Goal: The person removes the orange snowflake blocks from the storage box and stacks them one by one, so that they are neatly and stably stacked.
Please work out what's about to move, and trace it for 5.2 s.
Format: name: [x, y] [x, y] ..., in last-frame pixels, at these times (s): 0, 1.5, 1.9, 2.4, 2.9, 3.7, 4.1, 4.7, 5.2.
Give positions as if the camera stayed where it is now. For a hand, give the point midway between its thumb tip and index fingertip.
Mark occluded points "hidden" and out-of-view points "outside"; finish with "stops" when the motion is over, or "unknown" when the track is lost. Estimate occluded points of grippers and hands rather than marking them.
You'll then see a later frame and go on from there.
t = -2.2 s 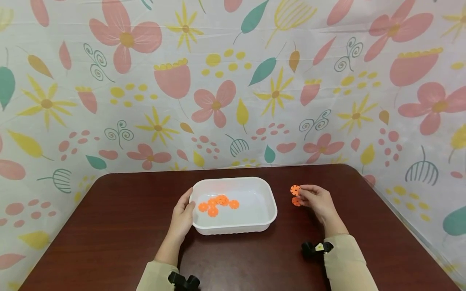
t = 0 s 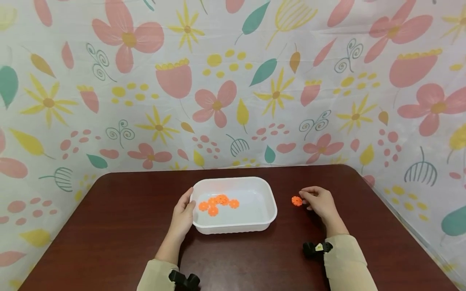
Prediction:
orange snowflake block: [234, 205] [234, 205] [234, 205] [234, 205] [233, 205] [235, 203] [235, 203] [236, 198] [239, 192]
right hand: [309, 191] [258, 183] [244, 188] [242, 198] [242, 205] [245, 200] [244, 199] [244, 194] [248, 189]

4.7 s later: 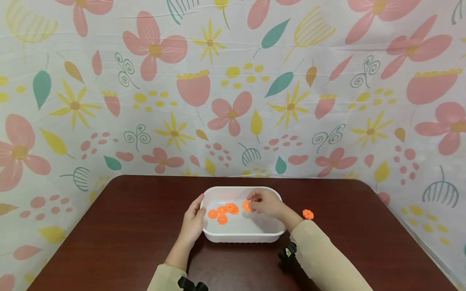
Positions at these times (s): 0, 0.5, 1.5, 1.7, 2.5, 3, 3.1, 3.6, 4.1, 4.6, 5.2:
orange snowflake block: [247, 206] [250, 200] [267, 192] [270, 192] [289, 196] [300, 197] [301, 198] [307, 202] [311, 206] [309, 209] [309, 210]
right hand: [255, 203] [259, 198] [276, 191] [280, 190] [299, 194] [311, 197] [311, 197] [318, 201] [322, 205] [322, 208] [320, 209]

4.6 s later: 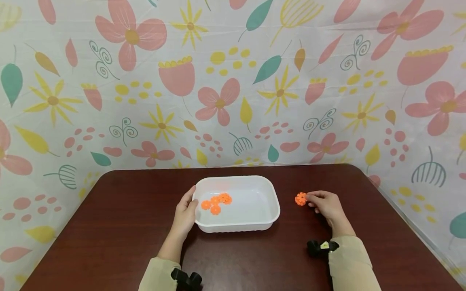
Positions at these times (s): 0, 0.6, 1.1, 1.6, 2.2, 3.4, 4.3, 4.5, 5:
right hand: [314, 195] [313, 196] [313, 196] [313, 195] [305, 187] [264, 180] [231, 188] [227, 191] [230, 192]

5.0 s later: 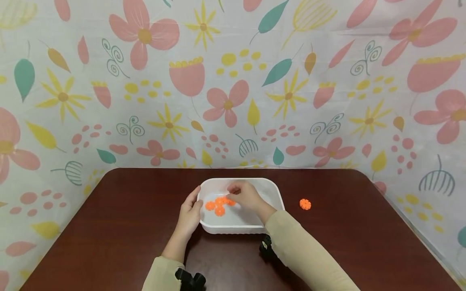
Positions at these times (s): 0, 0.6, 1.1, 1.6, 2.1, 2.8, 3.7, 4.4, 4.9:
orange snowflake block: [229, 200] [228, 200] [228, 200] [228, 202] [231, 200] [233, 202] [238, 193] [249, 189] [261, 184]
right hand: [235, 194] [234, 200] [233, 202] [232, 206] [236, 202] [239, 197] [246, 190] [258, 187] [270, 182]

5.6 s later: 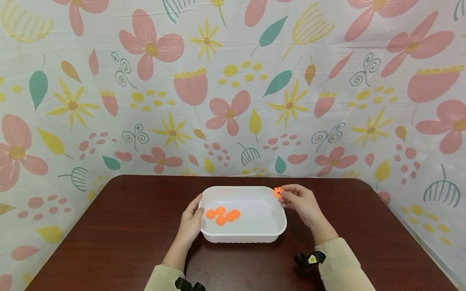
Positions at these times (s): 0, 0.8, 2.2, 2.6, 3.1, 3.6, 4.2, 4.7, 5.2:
orange snowflake block: [278, 192] [298, 195] [309, 208] [309, 209] stops
right hand: [288, 190] [308, 193] [321, 207] [321, 208] [321, 209] [321, 201] [294, 190] [267, 192] [242, 201]

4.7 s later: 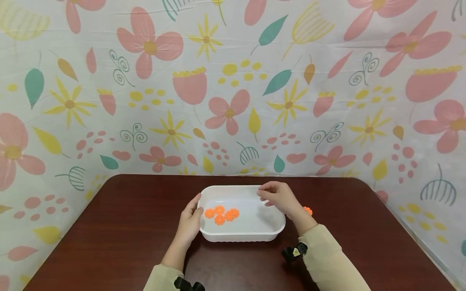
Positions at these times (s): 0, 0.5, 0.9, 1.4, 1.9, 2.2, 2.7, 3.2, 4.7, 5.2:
orange snowflake block: [234, 213] [234, 213] [234, 213] [234, 211] [234, 214] [234, 213] [234, 211] [239, 206] [261, 194] [269, 192]
right hand: [266, 191] [241, 200] [238, 206] [235, 214] [238, 217] [241, 213] [241, 209] [246, 203] [270, 192] [278, 189]

